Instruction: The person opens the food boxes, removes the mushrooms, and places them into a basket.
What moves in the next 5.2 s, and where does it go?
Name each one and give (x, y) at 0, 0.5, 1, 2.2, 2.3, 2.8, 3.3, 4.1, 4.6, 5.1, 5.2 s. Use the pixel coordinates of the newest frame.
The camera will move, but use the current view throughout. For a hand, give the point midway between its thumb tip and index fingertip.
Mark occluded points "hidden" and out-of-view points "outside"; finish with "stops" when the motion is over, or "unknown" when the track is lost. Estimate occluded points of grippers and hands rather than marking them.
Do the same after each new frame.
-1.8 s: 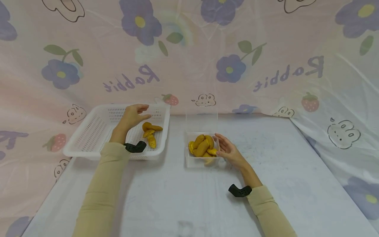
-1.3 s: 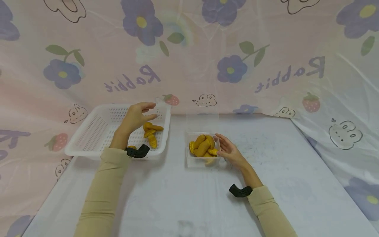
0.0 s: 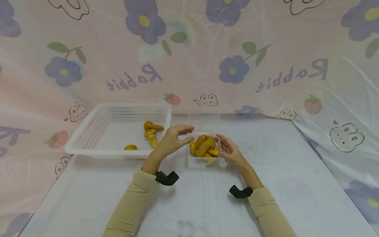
yellow-brown mushroom: (205, 147) (205, 147) (206, 146) (208, 145) (208, 145) (207, 142) (205, 139) (189, 130) (174, 125) (154, 122) (150, 121)
left hand: (196, 134) (204, 142) (208, 145) (208, 148) (208, 148) (207, 145) (204, 141) (187, 133) (173, 129) (153, 126) (150, 125)

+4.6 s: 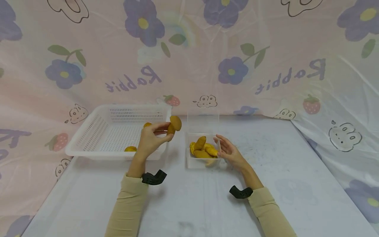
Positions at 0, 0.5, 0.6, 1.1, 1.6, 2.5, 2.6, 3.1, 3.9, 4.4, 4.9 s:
yellow-brown mushroom: (174, 126) (153, 122) (149, 122) (140, 123) (135, 124) (133, 134) stops
left hand: (172, 130) (153, 127) (149, 126) (139, 126) (134, 128) (134, 127) (136, 127) (146, 126) (178, 133) (193, 138) (202, 140)

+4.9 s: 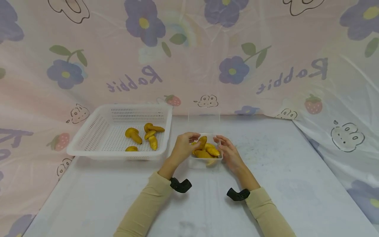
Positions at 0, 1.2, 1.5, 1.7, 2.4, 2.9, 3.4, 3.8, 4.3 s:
yellow-brown mushroom: (200, 143) (200, 146) (199, 146) (199, 146) (197, 143) (197, 139) (189, 136) (173, 132) (152, 127)
left hand: (203, 140) (208, 147) (207, 147) (206, 144) (200, 140) (195, 135) (183, 133) (165, 129) (143, 123)

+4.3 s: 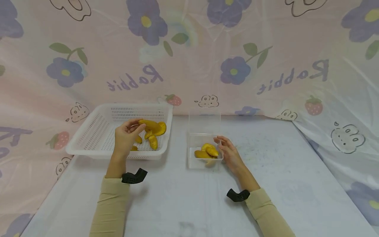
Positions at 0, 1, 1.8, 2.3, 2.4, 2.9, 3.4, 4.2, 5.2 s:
yellow-brown mushroom: (153, 127) (122, 128) (114, 141) stops
left hand: (144, 122) (113, 123) (109, 125) (114, 123) (116, 122) (147, 123) (167, 129) (202, 141) (216, 151)

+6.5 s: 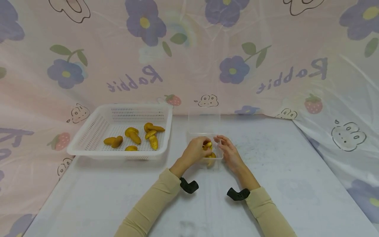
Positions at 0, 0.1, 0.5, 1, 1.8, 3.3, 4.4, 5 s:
yellow-brown mushroom: (208, 145) (207, 145) (208, 144) (208, 140) (192, 134) (150, 137) (153, 147) (153, 147)
left hand: (213, 147) (213, 147) (212, 145) (208, 137) (188, 131) (144, 133) (149, 131) (172, 136)

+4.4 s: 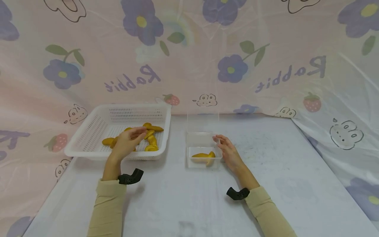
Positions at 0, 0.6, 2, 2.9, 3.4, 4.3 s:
yellow-brown mushroom: (204, 156) (204, 156) (204, 156) (205, 155) (208, 153) (207, 146)
left hand: (147, 132) (171, 136) (212, 146) (209, 154) (209, 154) (209, 145)

